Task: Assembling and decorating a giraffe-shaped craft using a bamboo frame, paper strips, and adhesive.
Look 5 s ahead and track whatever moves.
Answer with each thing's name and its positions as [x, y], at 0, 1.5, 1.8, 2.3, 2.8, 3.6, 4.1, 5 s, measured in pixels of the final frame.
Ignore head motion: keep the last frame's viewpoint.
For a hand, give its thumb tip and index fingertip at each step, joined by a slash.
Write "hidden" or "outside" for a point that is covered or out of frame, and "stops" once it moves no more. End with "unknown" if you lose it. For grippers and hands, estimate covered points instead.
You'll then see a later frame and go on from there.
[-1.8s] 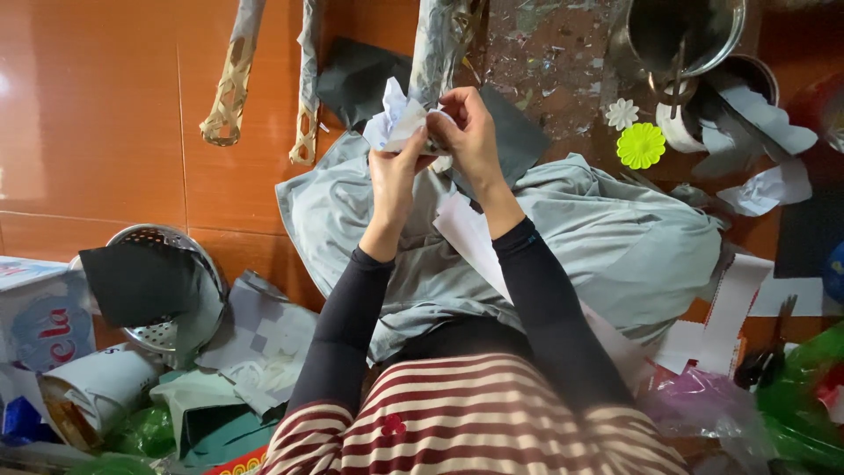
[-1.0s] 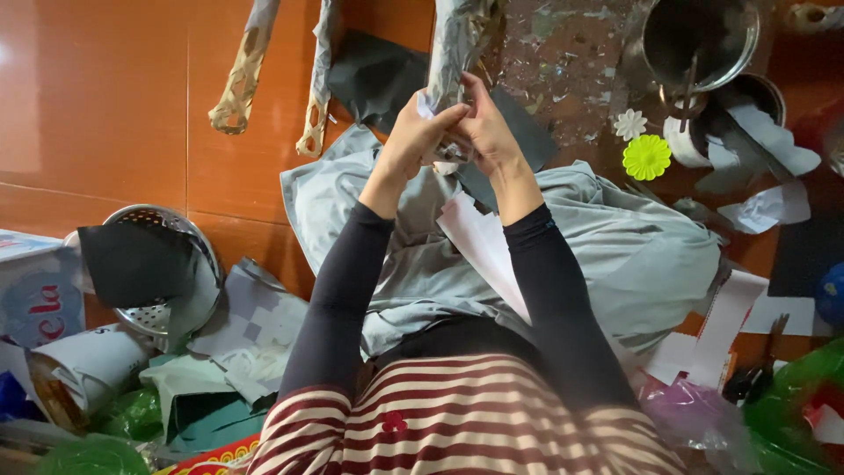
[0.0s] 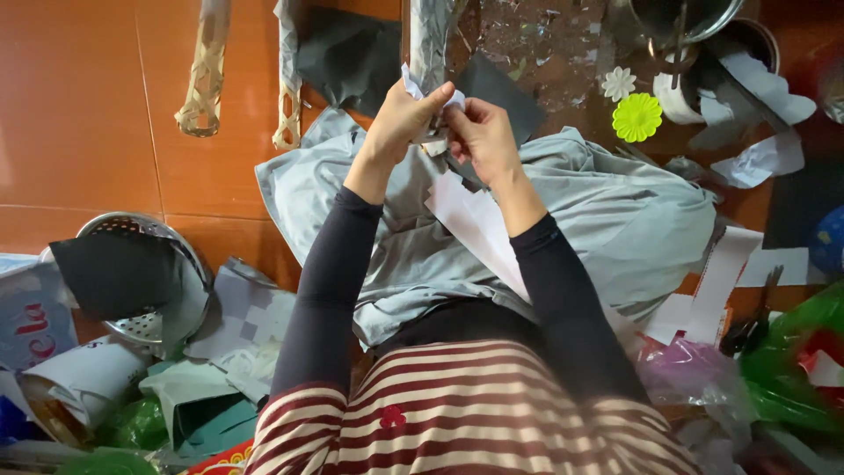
crumpled white paper: [435, 98] [398, 80] [387, 77] [404, 87] [393, 107] [393, 107] [393, 107] [390, 96]
black paper sheet: [504, 95] [477, 113] [486, 102] [465, 144] [441, 157] [410, 159] [429, 121] [414, 124]
left hand: [449, 89]/[444, 83] [444, 86]/[445, 84] [442, 88]/[443, 88] [447, 97]/[447, 91] [443, 84]/[373, 32] [367, 144]/[405, 144] [400, 137]/[402, 111] [417, 109]/[390, 91]
right hand: [449, 105]/[451, 122] [495, 119]/[520, 90] [521, 107]/[522, 76] [486, 154]/[473, 132] [449, 146]/[432, 120] [463, 128]/[471, 72] [439, 115]/[442, 99] [427, 86]/[436, 45]

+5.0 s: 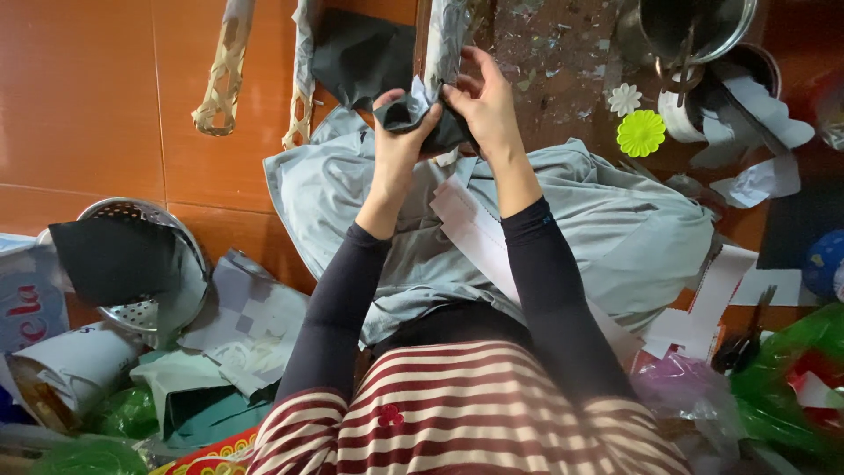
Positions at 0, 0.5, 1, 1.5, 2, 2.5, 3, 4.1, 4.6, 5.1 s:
bamboo giraffe frame covered in paper: [444, 40] [442, 40] [438, 42] [438, 45] [436, 37] [438, 41] [437, 48] [430, 53] [430, 12] outside
black paper sheet: [429, 125] [443, 132] [439, 134] [441, 137] [440, 138] [443, 135] [433, 143] [420, 145] stops
red paper strip with white back: [477, 237] [477, 237] [477, 237] [477, 237] [477, 237] [477, 237] [477, 237] [477, 237] [453, 270] [429, 319]
left hand: [433, 111]/[407, 91] [429, 90]/[394, 69] [447, 109]/[413, 63] [455, 108]/[443, 69] [449, 107]/[441, 76] [453, 111]/[444, 83] [449, 117]/[447, 95] [444, 127]/[442, 101] [438, 129]/[440, 102] [436, 129]/[433, 120]
right hand: [444, 89]/[455, 49] [439, 92]/[452, 52] [438, 92]/[450, 52] [465, 93]/[479, 61] [480, 157]/[481, 148] [460, 141]/[461, 151] [455, 145]/[451, 129] [470, 146]/[473, 149] [468, 238]/[473, 204] [489, 224]/[485, 215]

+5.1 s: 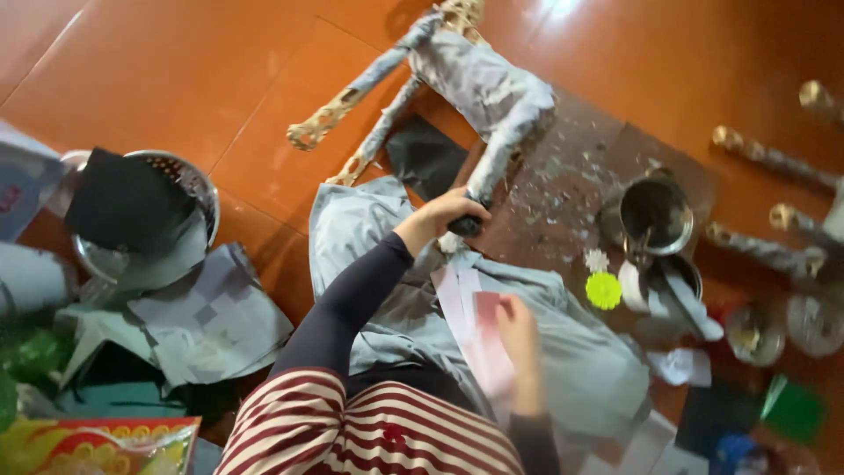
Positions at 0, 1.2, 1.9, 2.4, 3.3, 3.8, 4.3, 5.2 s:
bamboo giraffe frame covered in paper: [477, 90] [527, 59] [546, 55] [530, 123] [519, 140] [522, 149] stops
black paper sheet: [466, 220] [484, 209] [510, 211] [492, 213] [481, 211] [494, 212] stops
red paper strip with white back: [493, 336] [704, 177] [677, 193] [652, 219] [581, 197] [570, 206] [566, 204] [565, 199]
left hand: [488, 214]/[487, 206] [486, 219]/[486, 207] [497, 217]/[497, 215] [497, 199]/[496, 203] [455, 200]/[457, 202] [448, 195]/[451, 199] [445, 196]/[444, 196] [427, 204]/[438, 187]
right hand: [500, 306]/[499, 298] [702, 187]/[707, 190] [644, 178]/[640, 177] [542, 211]/[548, 190] [479, 223]/[482, 196] [499, 226]/[498, 222] [498, 221]/[495, 214] [503, 230]/[505, 221]

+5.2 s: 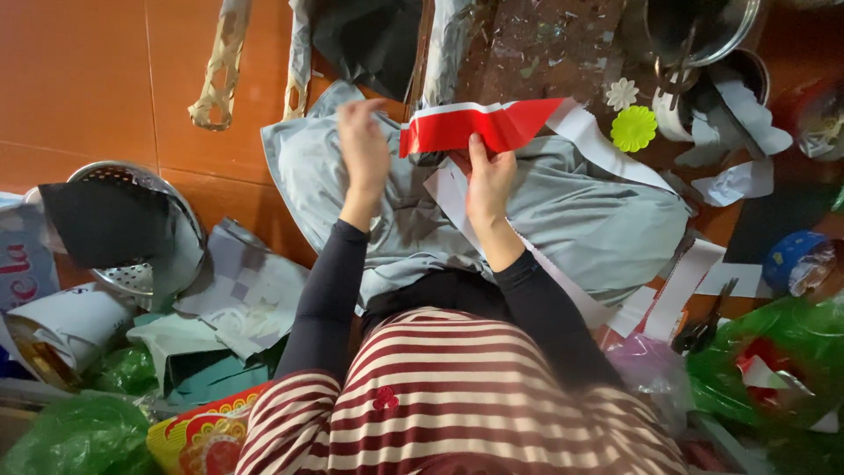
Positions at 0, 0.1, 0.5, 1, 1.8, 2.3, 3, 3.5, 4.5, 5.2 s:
red paper strip with white back: [514, 124] [516, 125] [516, 120] [503, 106] [521, 132] [485, 107] [438, 118] [392, 90] [473, 102] [497, 95]
left hand: [378, 126]/[382, 100] [366, 127]/[371, 103] [427, 122]/[431, 108] [455, 138]/[442, 123] [424, 117]/[456, 142] [409, 128]/[369, 90] [387, 137]/[394, 127] [364, 31]/[347, 5] [458, 120]/[447, 107] [432, 102]/[452, 106]
right hand: [476, 135]/[476, 121] [479, 133]/[480, 119] [478, 131]/[476, 118] [480, 148]/[470, 158] [437, 110]/[430, 113] [434, 104]/[424, 98] [436, 102]/[418, 107] [419, 117]/[444, 85] [472, 120]/[466, 126] [441, 86]/[431, 95]

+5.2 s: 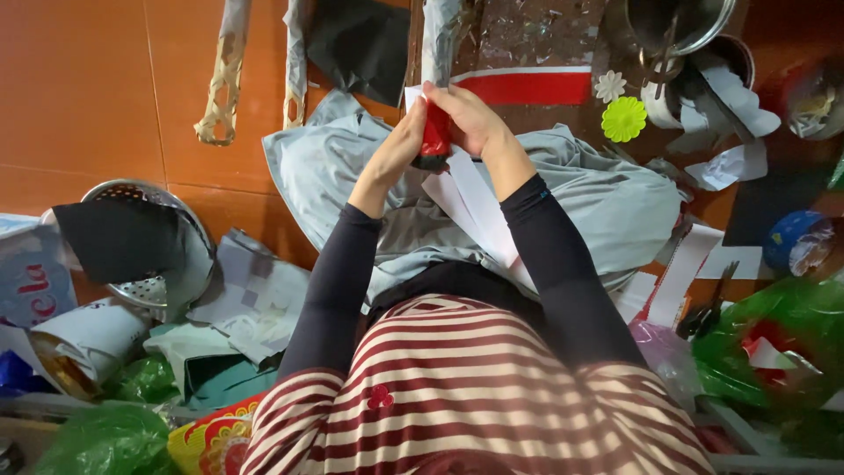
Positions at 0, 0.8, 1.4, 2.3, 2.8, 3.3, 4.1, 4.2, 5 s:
bamboo giraffe frame covered in paper: [439, 40] [448, 37] [451, 7] outside [460, 12] outside outside outside outside
red paper strip with white back: [488, 90] [401, 96] [484, 73] [489, 95] [448, 117] [424, 77] [467, 78] [468, 78] [443, 116]
left hand: [423, 101]/[444, 103] [388, 88]/[330, 49] [501, 101]/[505, 0] [462, 102]/[429, 51] [449, 93]/[442, 61] [396, 13]/outside [466, 87]/[431, 42] [465, 90]/[431, 44] [443, 63]/outside
right hand: [431, 84]/[422, 93] [433, 82]/[425, 89] [494, 104]/[484, 85] [530, 116]/[514, 131] [446, 59]/[433, 73] [439, 70]/[433, 63] [479, 66]/[472, 65] [475, 69]/[462, 69] [447, 49]/[433, 52]

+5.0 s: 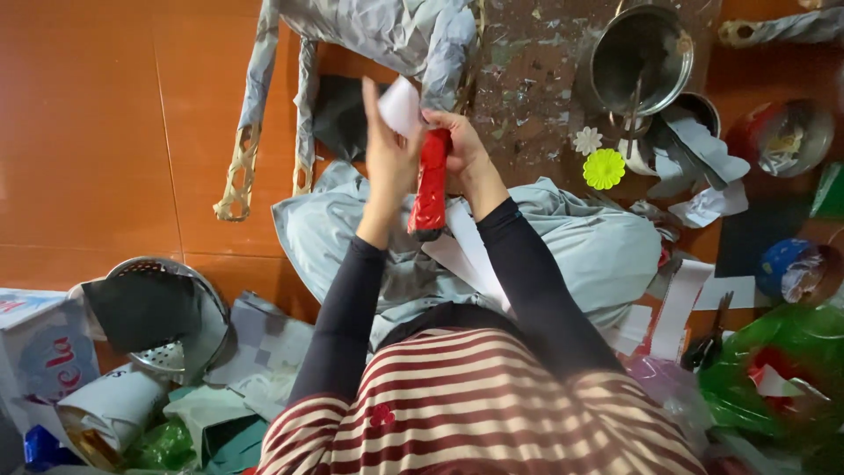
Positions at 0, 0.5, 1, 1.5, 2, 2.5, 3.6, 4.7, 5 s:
bamboo giraffe frame covered in paper: [389, 33] [375, 23] [377, 15] [370, 12] [362, 19] [362, 19] [362, 19] [375, 31] [380, 29]
red paper strip with white back: [429, 165] [428, 184] [442, 123] [460, 85] [419, 158] [419, 145] [411, 152] [438, 138] [438, 137]
glue brush: [634, 103] [634, 103] [634, 103] [634, 103] [647, 107] [576, 120] [585, 103] [598, 49] [598, 49]
left hand: [424, 121]/[373, 74] [479, 84]/[462, 13] [443, 99]/[419, 69] [452, 108]/[454, 63] [421, 75]/[428, 63] [410, 73]/[425, 65] [414, 99]/[424, 65] [450, 132]/[420, 94] [443, 125]/[412, 86]
right hand: [429, 108]/[417, 111] [449, 99]/[454, 86] [465, 92]/[458, 90] [471, 93]/[457, 98] [635, 129]/[656, 106] [565, 147]/[563, 135] [591, 119]/[582, 106] [461, 125]/[459, 130] [448, 123]/[457, 104]

